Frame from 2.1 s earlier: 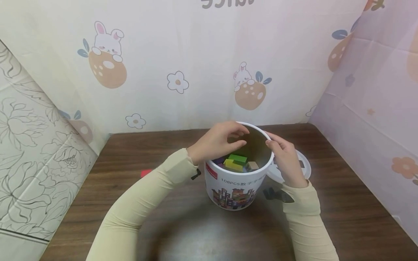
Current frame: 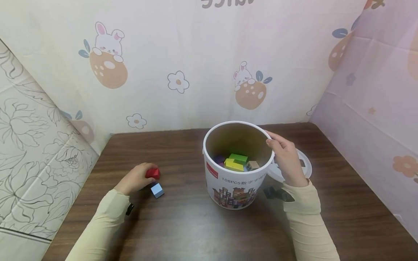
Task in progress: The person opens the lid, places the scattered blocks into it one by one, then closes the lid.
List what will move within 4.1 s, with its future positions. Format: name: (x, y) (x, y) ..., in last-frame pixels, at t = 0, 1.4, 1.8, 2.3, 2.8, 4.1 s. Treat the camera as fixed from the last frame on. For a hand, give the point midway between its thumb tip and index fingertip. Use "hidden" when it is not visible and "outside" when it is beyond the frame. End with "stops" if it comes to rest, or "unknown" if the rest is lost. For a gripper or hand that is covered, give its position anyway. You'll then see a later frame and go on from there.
red rectangular block: (153, 173) (160, 156) (174, 145) (197, 134) (220, 128) (246, 143)
left hand: (161, 175) (166, 157) (178, 146) (203, 135) (225, 129) (256, 145)

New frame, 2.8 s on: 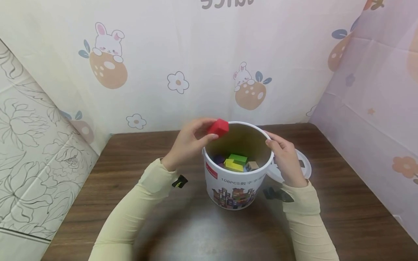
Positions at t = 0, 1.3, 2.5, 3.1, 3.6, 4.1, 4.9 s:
red rectangular block: (219, 128) (245, 144) (246, 170) stops
light blue cube: (156, 191) (156, 191) (156, 191) (156, 191) (156, 189) (156, 188) (176, 166)
left hand: (225, 130) (255, 145) (220, 137) (172, 166) (167, 188) (166, 188) (183, 166)

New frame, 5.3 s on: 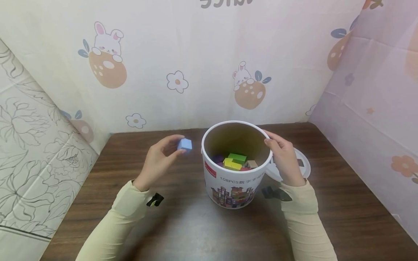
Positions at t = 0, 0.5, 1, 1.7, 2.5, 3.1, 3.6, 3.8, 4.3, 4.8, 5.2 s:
light blue cube: (185, 145) (215, 130) (239, 129) (245, 139) (227, 153) stops
left hand: (191, 146) (222, 130) (247, 129) (256, 138) (252, 133) (216, 130) (179, 153) (169, 163) (154, 181) stops

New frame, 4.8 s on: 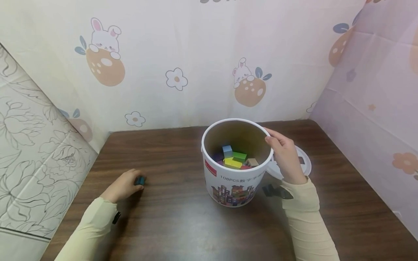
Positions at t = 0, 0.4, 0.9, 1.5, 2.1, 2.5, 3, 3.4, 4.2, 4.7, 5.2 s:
teal cube: (140, 181) (143, 178) (155, 166) (173, 145) (206, 130) (229, 128) (246, 129) (244, 136) (235, 153) stops
left hand: (150, 183) (152, 182) (163, 168) (182, 147) (216, 133) (239, 131) (255, 131) (254, 139) (253, 132) (227, 125) (215, 131)

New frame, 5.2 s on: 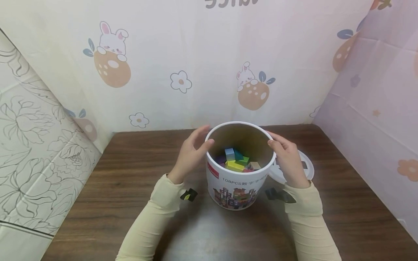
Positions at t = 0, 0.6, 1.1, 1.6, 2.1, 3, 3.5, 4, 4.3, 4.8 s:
white shape-sorter lid: (292, 166) (292, 166) (292, 166) (292, 166) (292, 166) (290, 165) (288, 159) (285, 151) (283, 146) (278, 127)
right hand: (275, 134) (275, 135) (275, 135) (303, 131) (314, 145) (318, 162) unknown

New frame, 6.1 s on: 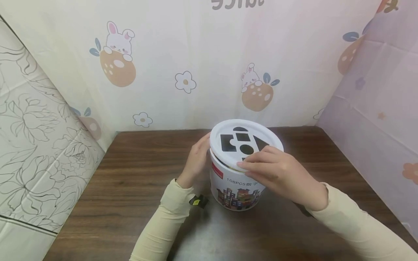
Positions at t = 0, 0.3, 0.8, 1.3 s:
right hand: (250, 171) (249, 172) (248, 176) (259, 161)

